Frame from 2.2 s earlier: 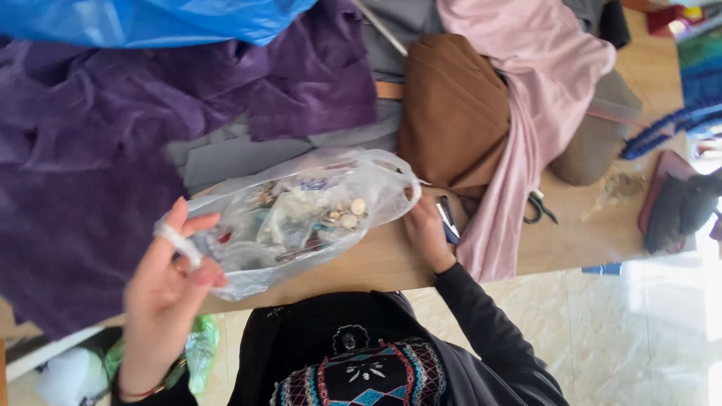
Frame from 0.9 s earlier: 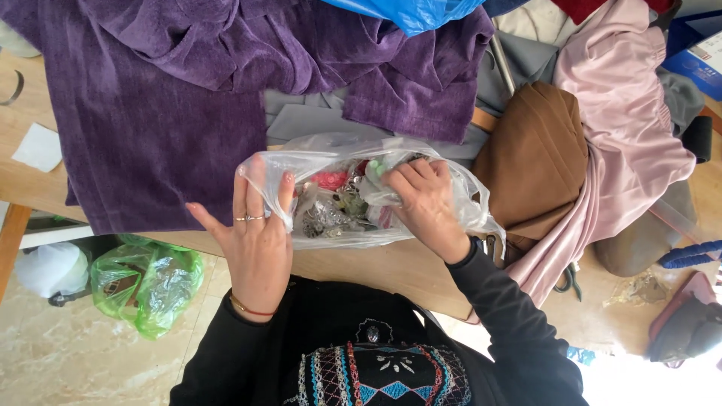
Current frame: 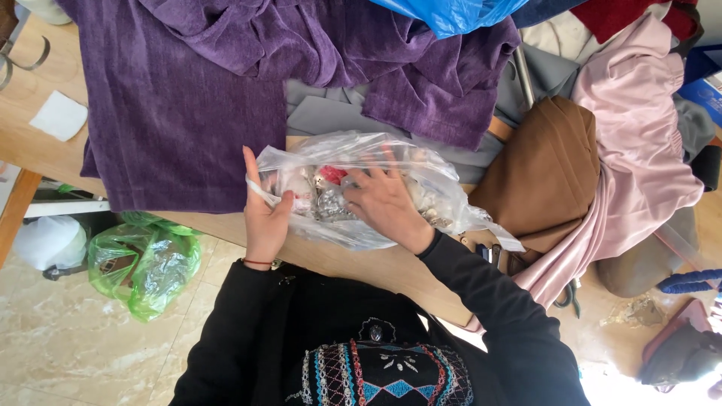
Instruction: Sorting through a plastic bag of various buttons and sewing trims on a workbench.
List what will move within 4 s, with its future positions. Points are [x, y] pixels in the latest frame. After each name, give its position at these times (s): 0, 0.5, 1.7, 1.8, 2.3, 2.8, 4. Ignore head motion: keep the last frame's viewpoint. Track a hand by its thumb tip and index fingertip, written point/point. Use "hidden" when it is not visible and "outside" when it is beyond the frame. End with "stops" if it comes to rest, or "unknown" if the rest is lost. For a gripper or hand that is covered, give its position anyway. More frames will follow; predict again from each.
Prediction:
large clear plastic bag of buttons: [361, 189] [390, 180] [404, 184] [409, 184] [407, 183] [413, 184] [385, 182]
left hand: [292, 197]/[243, 149] [316, 217]/[300, 147] [342, 224]/[331, 214] [392, 241]/[396, 231] [426, 223]/[432, 205] [369, 192]/[368, 142] [333, 220]/[340, 191]
right hand: [349, 206]/[350, 199] [388, 164]/[384, 154] [440, 213]/[441, 197] [497, 215]/[516, 201] [515, 214]/[501, 216] [560, 240]/[522, 202] [548, 233]/[520, 187]

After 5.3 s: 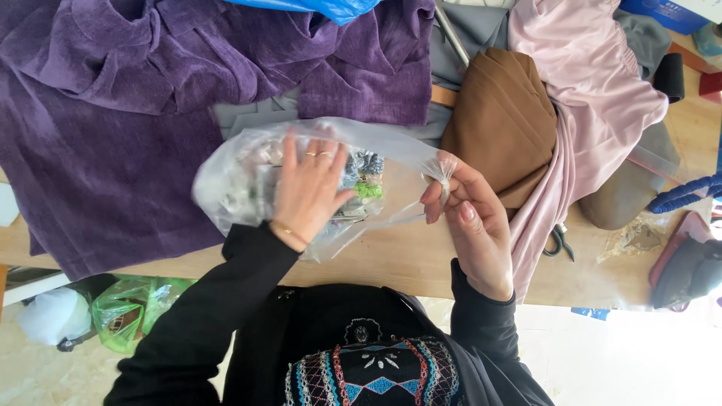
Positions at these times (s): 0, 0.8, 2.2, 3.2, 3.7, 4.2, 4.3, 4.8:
large clear plastic bag of buttons: [316, 186] [299, 181] [278, 172] [286, 184] [311, 144] [305, 144] [303, 147] [315, 161]
left hand: [355, 191]/[343, 146] [259, 168]/[255, 151] [242, 133]/[242, 116] [273, 194]/[266, 144] [258, 136]/[288, 94] [315, 189]/[306, 171] [311, 204]/[299, 191] [289, 224]/[258, 187]
right hand: [467, 207]/[445, 156] [449, 204]/[434, 157] [355, 207]/[343, 210] [348, 211]/[350, 191] [366, 161]/[384, 137] [340, 208]/[303, 176] [333, 222]/[295, 190] [329, 179]/[325, 181]

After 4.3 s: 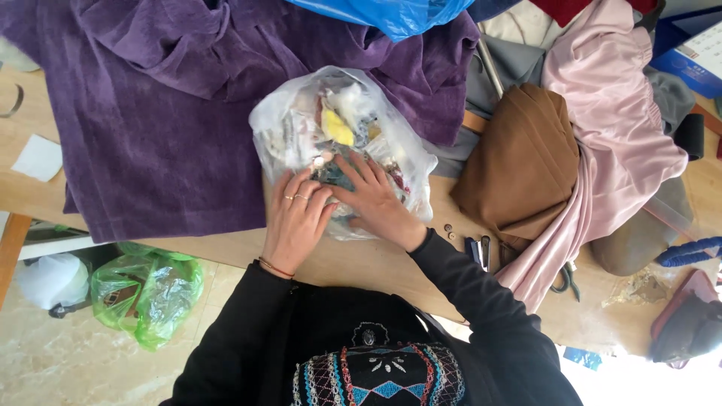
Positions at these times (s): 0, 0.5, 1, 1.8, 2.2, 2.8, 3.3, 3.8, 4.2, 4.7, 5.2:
large clear plastic bag of buttons: [342, 149] [348, 165] [338, 169] [348, 170] [349, 167] [344, 171] stops
clear packet of brown buttons: hidden hidden hidden hidden hidden [390, 184] [354, 196] [296, 200] [262, 190] [265, 193] [312, 197]
knotted bag of pink and white buttons: hidden hidden hidden hidden hidden hidden hidden hidden hidden [352, 134] [464, 140]
packet of yellow buttons: [336, 126] [336, 126] [359, 150] [367, 174] stops
packet of lime green buttons: hidden hidden hidden hidden hidden [371, 192] [341, 192] [310, 191] [275, 175] [277, 178] [306, 186]
left hand: [340, 204]/[331, 190] [313, 220]/[292, 181] [297, 229]/[276, 188] [298, 188]/[297, 170] [307, 205]/[312, 177] [368, 222]/[353, 183] [347, 200]/[346, 168] [286, 212]/[279, 186] [255, 197]/[245, 170] [258, 203]/[249, 177] [314, 209]/[314, 185]
right hand: [355, 225]/[326, 189] [357, 184]/[352, 185] [383, 165]/[390, 149] [404, 206]/[398, 186] [388, 202]/[395, 188] [398, 189]/[402, 182] [389, 199]/[384, 182] [375, 192]/[397, 144] [294, 189]/[311, 120] [374, 141]/[369, 124] [417, 158]/[422, 140]

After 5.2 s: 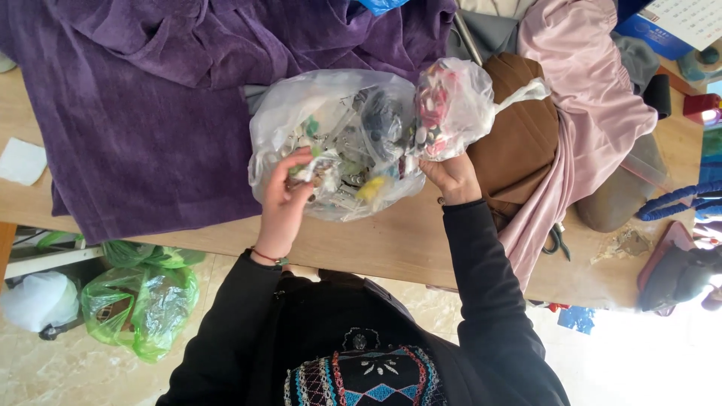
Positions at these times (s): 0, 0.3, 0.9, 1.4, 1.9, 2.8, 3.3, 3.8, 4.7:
clear packet of brown buttons: [312, 171] [343, 166] hidden hidden hidden hidden hidden hidden hidden
knotted bag of pink and white buttons: [453, 105] [433, 128] [332, 142] [326, 134] [315, 123] [337, 134] [364, 142] [464, 117] [430, 98]
zip packet of dark brown buttons: [386, 124] [382, 142] [410, 143] [419, 136] [415, 148] [429, 146] [412, 142] [437, 141] [451, 127]
small zip packets of white beads: hidden hidden [401, 196] [416, 225] [416, 225] [416, 225] [416, 225] [416, 225] [402, 230]
left hand: [315, 183]/[313, 159] [387, 185]/[346, 125] [335, 141]/[353, 141] [325, 131]/[355, 134] [349, 151]/[349, 138] [327, 133]/[354, 120] [360, 134]/[380, 131] [429, 148]/[422, 107] [375, 160]/[398, 134]
right hand: [410, 127]/[413, 110] [405, 144]/[410, 122] [443, 137]/[428, 136] [424, 140]/[410, 153] [390, 172]/[386, 172] [417, 177]/[401, 186] [409, 151]/[403, 153] [478, 100]/[469, 85] [394, 244]/[397, 224]

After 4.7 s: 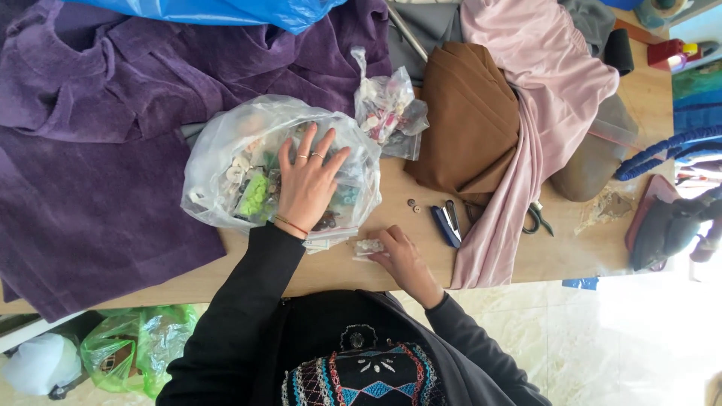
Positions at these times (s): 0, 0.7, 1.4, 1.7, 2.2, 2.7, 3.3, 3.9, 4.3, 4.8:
small zip packets of white beads: [370, 248] [398, 116] [399, 107] hidden hidden hidden hidden hidden hidden hidden
bag of dark grey buttons: hidden [289, 139] [341, 169] [418, 103] [381, 101] stops
tiny bag of tan buttons: hidden hidden hidden hidden hidden [353, 144] [332, 93] stops
packet of yellow buttons: hidden [315, 199] [315, 199] [315, 199] [315, 199] [315, 199] [315, 199] [326, 200] [369, 169] [372, 79]
packet of lime green buttons: [254, 194] [254, 194] [254, 194] [254, 194] [254, 194] [254, 194] [265, 198] [261, 193] [271, 196] [261, 196]
left hand: [331, 180]/[346, 152] [268, 149]/[258, 127] [317, 167]/[324, 155] [277, 166]/[267, 142] [225, 166]/[225, 157] [252, 182]/[246, 168] [268, 212]/[262, 186] [260, 210]/[256, 182] [269, 211]/[265, 183] [259, 209]/[253, 196]
right hand: [369, 258]/[369, 237] [414, 125]/[418, 108] [339, 206]/[361, 140] [404, 107]/[433, 85] [303, 215]/[266, 184] [336, 157]/[337, 139] [380, 110]/[379, 82] [330, 195]/[318, 193] [367, 160]/[371, 157] [406, 87]/[418, 62]

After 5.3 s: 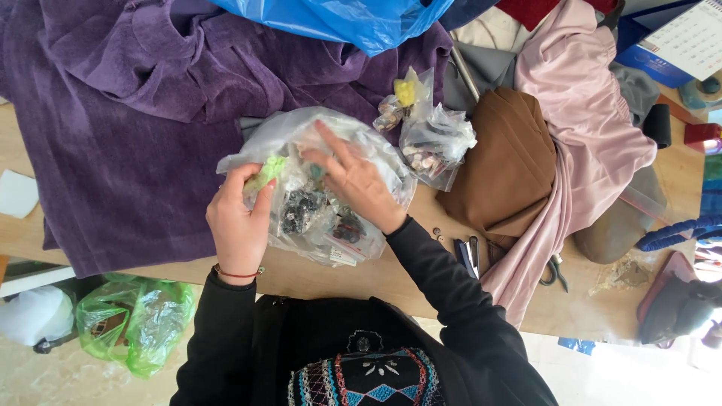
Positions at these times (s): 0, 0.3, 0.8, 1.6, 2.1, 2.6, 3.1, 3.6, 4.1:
packet of lime green buttons: [269, 171] [272, 172] [284, 174] [265, 168] [309, 184] [342, 149] [343, 194] [337, 189] [334, 187]
button packet with white header: hidden hidden hidden [405, 129] [425, 121] [369, 156] [360, 156] [345, 149] [352, 146]
packets of peach and teal buttons: hidden hidden hidden [452, 122] [468, 120] [417, 154] [419, 146] [428, 130] [461, 102]
left hand: [270, 183]/[259, 167] [270, 181]/[261, 169] [287, 177]/[277, 170] [265, 176]/[255, 167] [295, 185]/[305, 166] [373, 174]/[348, 173] [339, 161]/[340, 191] [326, 163]/[333, 187] [325, 164]/[338, 178]
right hand: [331, 172]/[299, 150] [326, 166]/[293, 140] [332, 151]/[291, 134] [432, 125]/[420, 125] [445, 119]/[441, 119] [390, 153]/[388, 163] [398, 148]/[397, 155] [446, 123]/[405, 118] [451, 97]/[471, 75]

